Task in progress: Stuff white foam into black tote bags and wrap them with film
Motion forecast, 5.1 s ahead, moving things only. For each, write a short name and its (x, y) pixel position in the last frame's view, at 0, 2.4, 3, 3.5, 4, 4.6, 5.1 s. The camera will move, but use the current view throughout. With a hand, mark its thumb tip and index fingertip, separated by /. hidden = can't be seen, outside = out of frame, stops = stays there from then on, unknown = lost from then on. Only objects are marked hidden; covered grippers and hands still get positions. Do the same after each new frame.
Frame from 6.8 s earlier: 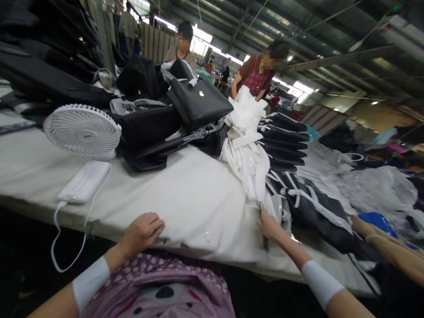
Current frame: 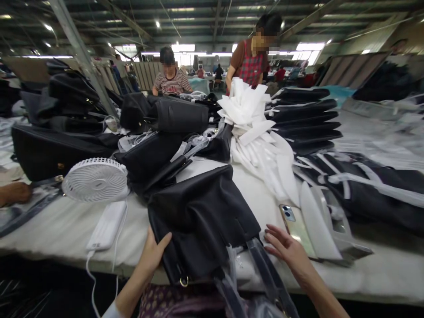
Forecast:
black tote bag with wrapped handles: (202, 225) (199, 253) (198, 256) (209, 248) (213, 243) (213, 239) (217, 241)
right hand: (267, 234)/(263, 229) (284, 185)/(286, 182) (280, 188)/(281, 175) (252, 157)/(248, 143) (233, 157)/(231, 143) (234, 161)/(232, 149) (241, 160)/(241, 153)

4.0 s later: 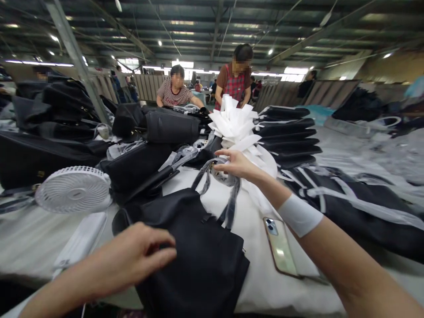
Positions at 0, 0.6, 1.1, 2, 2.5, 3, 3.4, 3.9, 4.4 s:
black tote bag with wrapped handles: (189, 256) (191, 252) (191, 253) (189, 244) (205, 216) (202, 227) (195, 239) (194, 236) (199, 237)
left hand: (172, 249)/(172, 245) (185, 209)/(183, 200) (160, 316)/(183, 260) (166, 274)/(155, 265) (195, 219)/(195, 205) (164, 215)/(169, 205) (153, 237)/(154, 232) (152, 211)/(157, 216) (170, 211)/(172, 211)
right hand: (214, 168)/(214, 155) (214, 172)/(214, 161) (222, 171)/(223, 164) (229, 168)/(229, 161) (220, 151)/(224, 141) (234, 212)/(232, 208) (235, 229)/(234, 224) (251, 218)/(250, 220) (230, 212)/(229, 207)

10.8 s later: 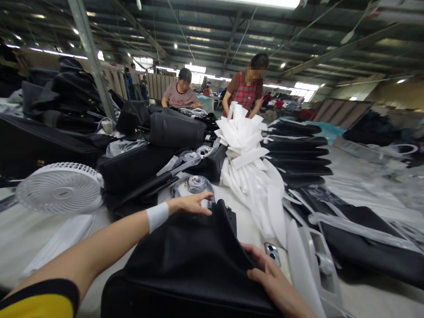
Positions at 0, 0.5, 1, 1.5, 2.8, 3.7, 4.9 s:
black tote bag with wrapped handles: (185, 265) (190, 259) (194, 244) (186, 253) (191, 253) (187, 255) (176, 268)
left hand: (210, 214)/(215, 199) (224, 210)/(223, 209) (230, 223)/(225, 225) (186, 203)/(184, 194) (154, 239)/(152, 229) (145, 248)/(146, 243) (176, 260)/(181, 235)

